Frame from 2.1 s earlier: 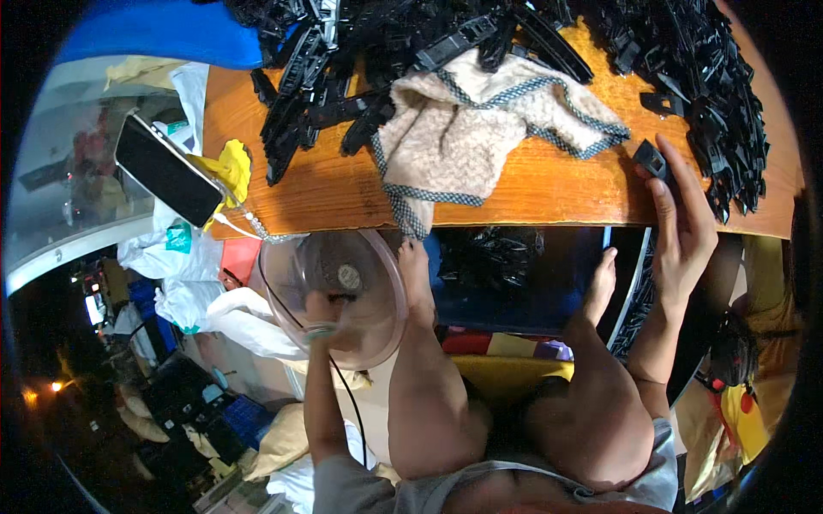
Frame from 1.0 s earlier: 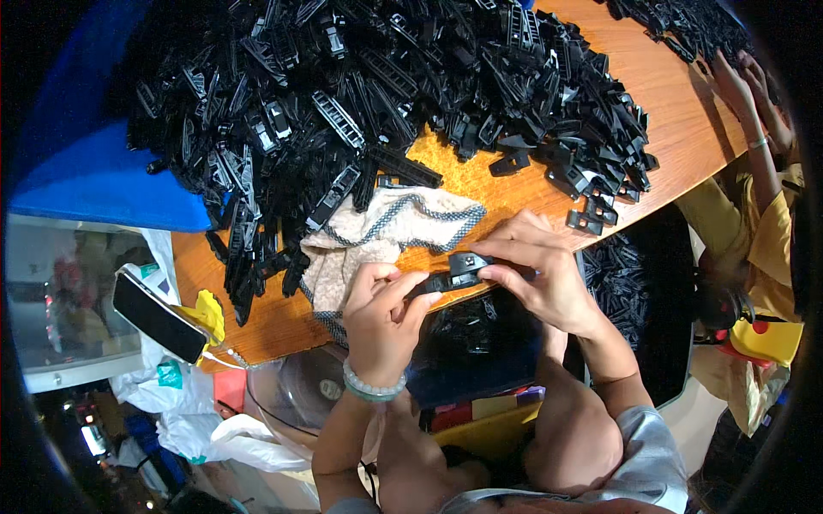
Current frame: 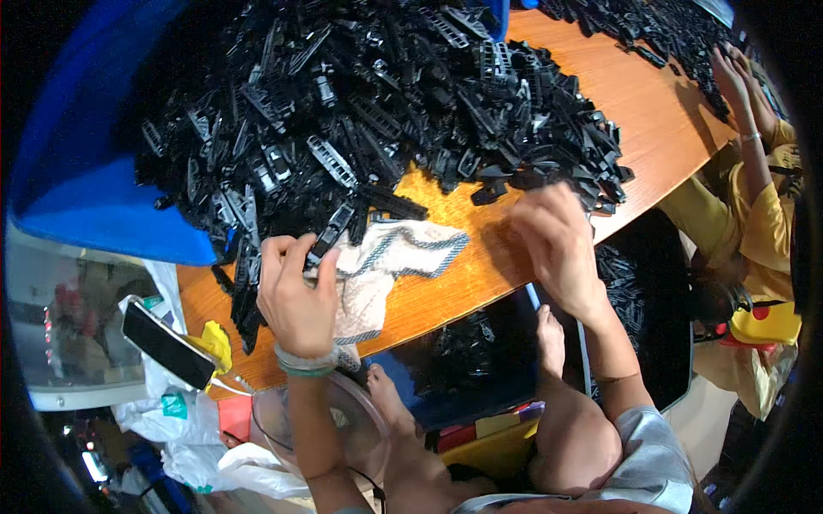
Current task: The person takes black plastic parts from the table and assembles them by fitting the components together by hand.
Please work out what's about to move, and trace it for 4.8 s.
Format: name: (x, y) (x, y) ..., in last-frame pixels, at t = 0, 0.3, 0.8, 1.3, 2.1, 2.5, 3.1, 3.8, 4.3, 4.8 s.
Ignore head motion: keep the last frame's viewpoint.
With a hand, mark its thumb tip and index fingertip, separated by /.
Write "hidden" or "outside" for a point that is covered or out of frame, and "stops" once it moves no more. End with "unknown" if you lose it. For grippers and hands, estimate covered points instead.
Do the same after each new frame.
long black plastic clip body: (331, 233) (433, 290) (450, 294) (446, 294) hidden hidden hidden hidden hidden hidden
small black plastic lever: (489, 194) (492, 188) (484, 221) (468, 284) hidden hidden hidden hidden hidden hidden
long black plastic clip body: (392, 203) (392, 203) (392, 203) (392, 203) (420, 193) (421, 239) (436, 300) (420, 303) hidden hidden
small black plastic lever: (568, 239) (568, 239) (568, 239) (568, 239) (561, 236) (496, 254) (482, 266) (440, 295) hidden hidden
long black plastic clip body: (358, 221) (358, 221) (358, 221) (358, 221) (358, 221) (358, 221) (358, 221) (358, 221) (365, 208) (388, 265)
small black plastic lever: hidden hidden hidden hidden hidden (392, 205) (392, 205) (392, 205) (436, 218) (487, 236)
left hand: (327, 254)/(308, 239) (406, 304)/(397, 289) (427, 304)/(423, 291) (428, 305)/(424, 290) (400, 203)/(399, 194) (397, 246)/(396, 239) (429, 314)/(416, 299) (435, 312)/(413, 293) (368, 225)/(353, 223) (362, 287)/(357, 280)
right hand: (513, 229)/(511, 219) (508, 204)/(499, 185) (484, 240)/(485, 212) (480, 295)/(472, 272) (566, 255)/(572, 240) (510, 265)/(512, 249) (488, 277)/(474, 251) (460, 306)/(448, 281) (413, 215)/(409, 203) (498, 237)/(480, 219)

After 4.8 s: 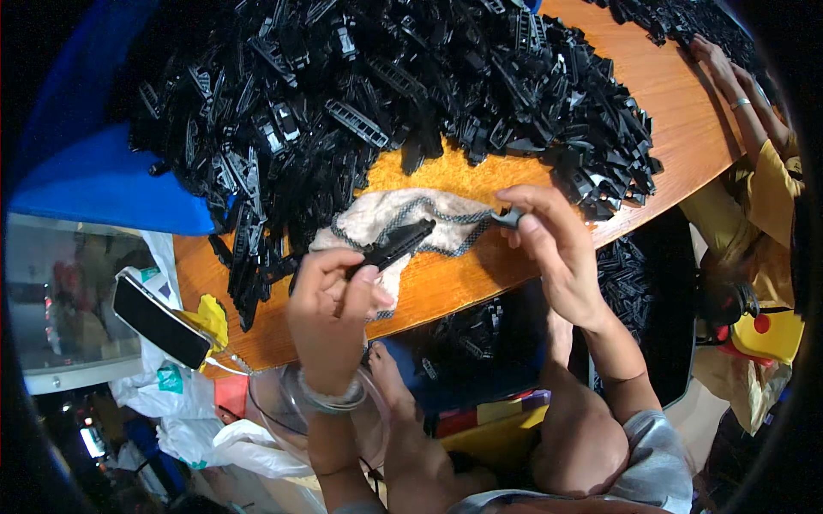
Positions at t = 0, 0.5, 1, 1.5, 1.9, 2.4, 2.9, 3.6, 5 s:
long black plastic clip body: (396, 245) (442, 261) (468, 277) (454, 283) hidden hidden hidden hidden hidden
small black plastic lever: (509, 217) (520, 231) (502, 263) (476, 278) hidden hidden hidden hidden hidden
long black plastic clip body: hidden hidden hidden hidden hidden (407, 214) (461, 284) (468, 282) hidden
small black plastic lever: hidden hidden hidden hidden hidden (528, 222) (499, 268) (500, 276) hidden
left hand: (365, 268)/(360, 261) (423, 273)/(441, 240) (448, 291)/(446, 267) (455, 291)/(454, 270) (426, 156)/(406, 139) (405, 224)/(392, 199) (453, 298)/(447, 274) (452, 296)/(445, 281) (401, 170)/(377, 159)
right hand: (520, 219)/(500, 197) (525, 247)/(516, 214) (510, 278)/(504, 250) (495, 291)/(483, 264) (583, 238)/(589, 220) (532, 236)/(540, 208) (503, 280)/(497, 252) (517, 287)/(508, 258) (502, 264)/(486, 237)

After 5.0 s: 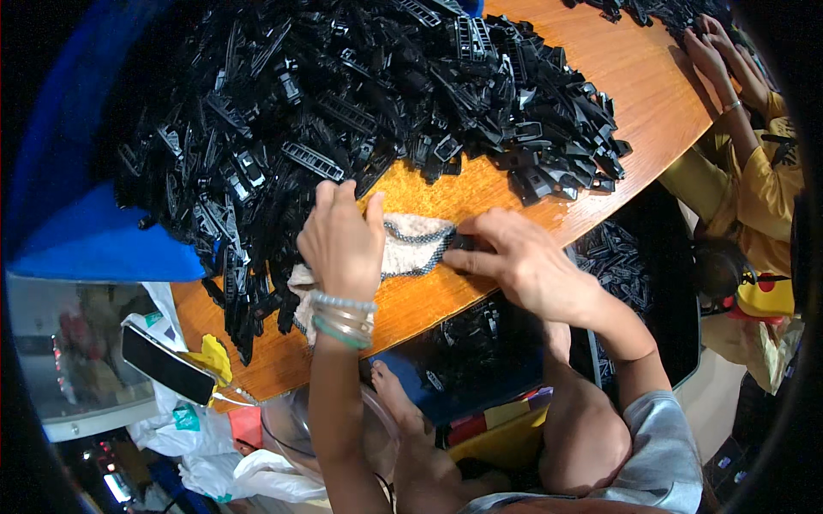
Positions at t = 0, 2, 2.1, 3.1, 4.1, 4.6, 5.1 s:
small black plastic lever: (460, 242) (462, 293) (462, 294) hidden hidden hidden hidden
long black plastic clip body: hidden hidden hidden (378, 168) (343, 413) (436, 281) (417, 298)
small black plastic lever: hidden hidden hidden (456, 250) (464, 260) (486, 253) (436, 288)
left hand: (372, 195)/(348, 187) (420, 321)/(414, 304) (419, 320)/(414, 305) (367, 183)/(358, 175) (346, 422)/(329, 416) (439, 297)/(416, 276) (413, 307)/(401, 295)
right hand: (479, 274)/(459, 251) (475, 300)/(470, 278) (476, 300)/(470, 279) (462, 259)/(460, 230) (476, 271)/(479, 248) (488, 267)/(489, 248) (453, 293)/(449, 275)

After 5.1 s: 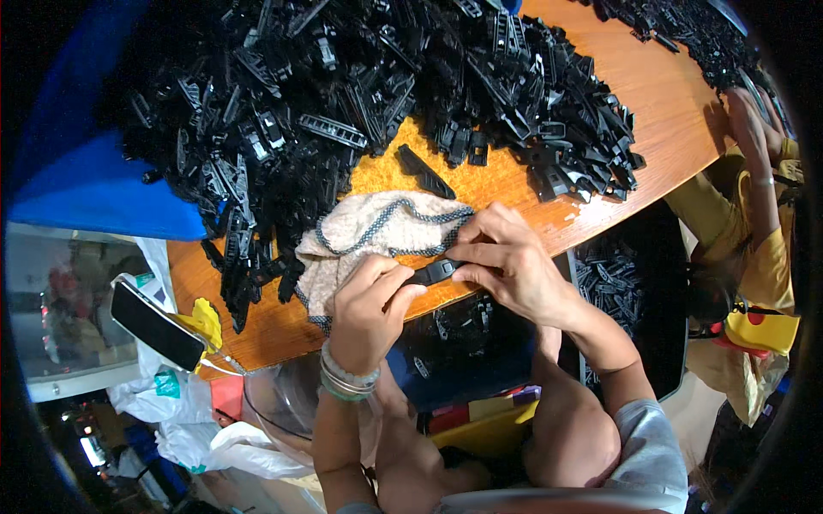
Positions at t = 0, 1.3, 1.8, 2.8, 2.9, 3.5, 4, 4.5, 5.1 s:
long black plastic clip body: (424, 172) (306, 385) (339, 412) (427, 284) (420, 283) hidden hidden hidden hidden
small black plastic lever: hidden (527, 208) (499, 227) (447, 277) (439, 275) hidden hidden hidden hidden
long black plastic clip body: hidden hidden hidden hidden hidden hidden (439, 185) (301, 367) (318, 420)
left hand: (417, 286)/(407, 272) (309, 393)/(289, 375) (332, 418)/(324, 413) (428, 285)/(412, 274) (430, 286)/(414, 275) (463, 143)/(446, 135) (417, 189)/(416, 185) (283, 371)/(294, 356) (306, 413)/(306, 412)
right hand: (459, 276)/(457, 257) (535, 224)/(517, 187) (497, 243)/(486, 198) (464, 286)/(451, 261) (456, 285)/(446, 264) (545, 203)/(561, 177) (525, 163)/(533, 143) (569, 167)/(563, 145) (552, 212)/(537, 174)

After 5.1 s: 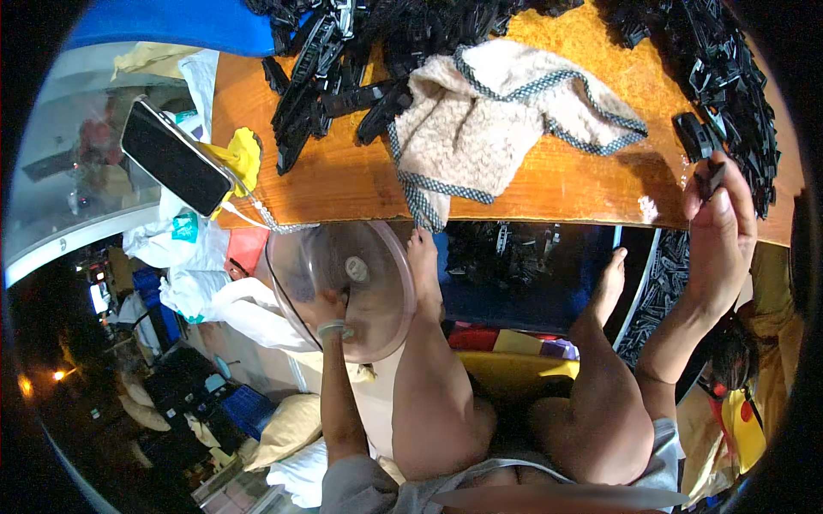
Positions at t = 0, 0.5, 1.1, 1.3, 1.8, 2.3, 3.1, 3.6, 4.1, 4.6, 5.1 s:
long black plastic clip body: (337, 296) (533, 219) (557, 182) (558, 265) hidden hidden hidden hidden hidden hidden hidden
small black plastic lever: (711, 180) (652, 192) (582, 184) (572, 251) hidden hidden hidden hidden hidden hidden hidden
long black plastic clip body: hidden hidden hidden hidden (601, 54) (546, 168) (473, 114) (576, 186) hidden hidden hidden
small black plastic lever: hidden hidden hidden hidden (707, 170) (669, 169) (669, 156) (611, 198) hidden hidden hidden
long black plastic clip body: hidden hidden hidden hidden hidden hidden hidden hidden hidden outside (359, 247)
small black plastic lever: hidden hidden (703, 141) (703, 141) (703, 141) (703, 141) (703, 141) (703, 141) (703, 141) (694, 138) (691, 160)
left hand: (327, 285)/(327, 283) (503, 238)/(491, 226) (551, 189)/(574, 131) (575, 195)/(582, 109) (598, 67)/(582, 60) (528, 171)/(530, 149) (454, 130)/(450, 109) (549, 193)/(558, 169) (553, 148)/(554, 120) (544, 21)/outside (344, 271)/(354, 229)
right hand: (714, 193)/(710, 145) (641, 214)/(650, 172) (590, 202)/(590, 171) (602, 238)/(599, 205) (703, 180)/(720, 167) (665, 181)/(668, 149) (666, 178)/(670, 145) (623, 216)/(632, 187) (616, 248)/(624, 212) (682, 172)/(678, 137) (705, 180)/(724, 165)

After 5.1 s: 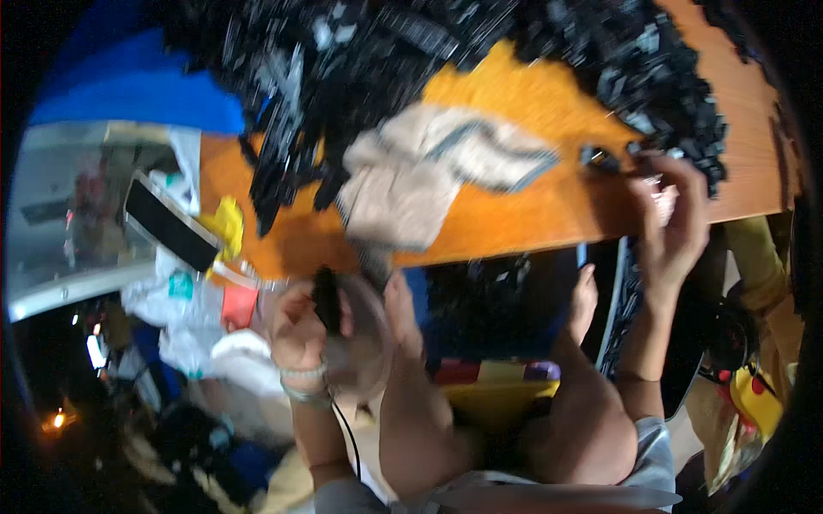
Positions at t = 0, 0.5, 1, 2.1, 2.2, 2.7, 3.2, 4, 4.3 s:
long black plastic clip body: (327, 299) (386, 291) (529, 203) hidden hidden hidden hidden hidden hidden
small black plastic lever: (609, 168) (608, 190) (612, 201) hidden hidden hidden hidden hidden hidden
long black plastic clip body: hidden hidden (483, 43) (494, 29) (484, 48) (467, 94) (344, 343) (501, 223) (501, 221)
small black plastic lever: (599, 159) (599, 159) (599, 159) (597, 159) (597, 166) (597, 182) (622, 165) (560, 218) (527, 214)
left hand: (316, 321)/(322, 284) (380, 325)/(371, 312) (514, 210)/(530, 184) (476, 58)/(465, 54) (468, 66)/(455, 68) (452, 116)/(437, 108) (336, 354)/(331, 351) (481, 242)/(471, 217) (478, 236)/(473, 217)
right hand: (634, 181)/(652, 160) (604, 205)/(611, 177) (592, 220)/(606, 184) (594, 173)/(605, 143) (591, 181)/(605, 150) (601, 187)/(603, 161) (634, 173)/(633, 142) (567, 225)/(573, 187) (532, 226)/(529, 203)

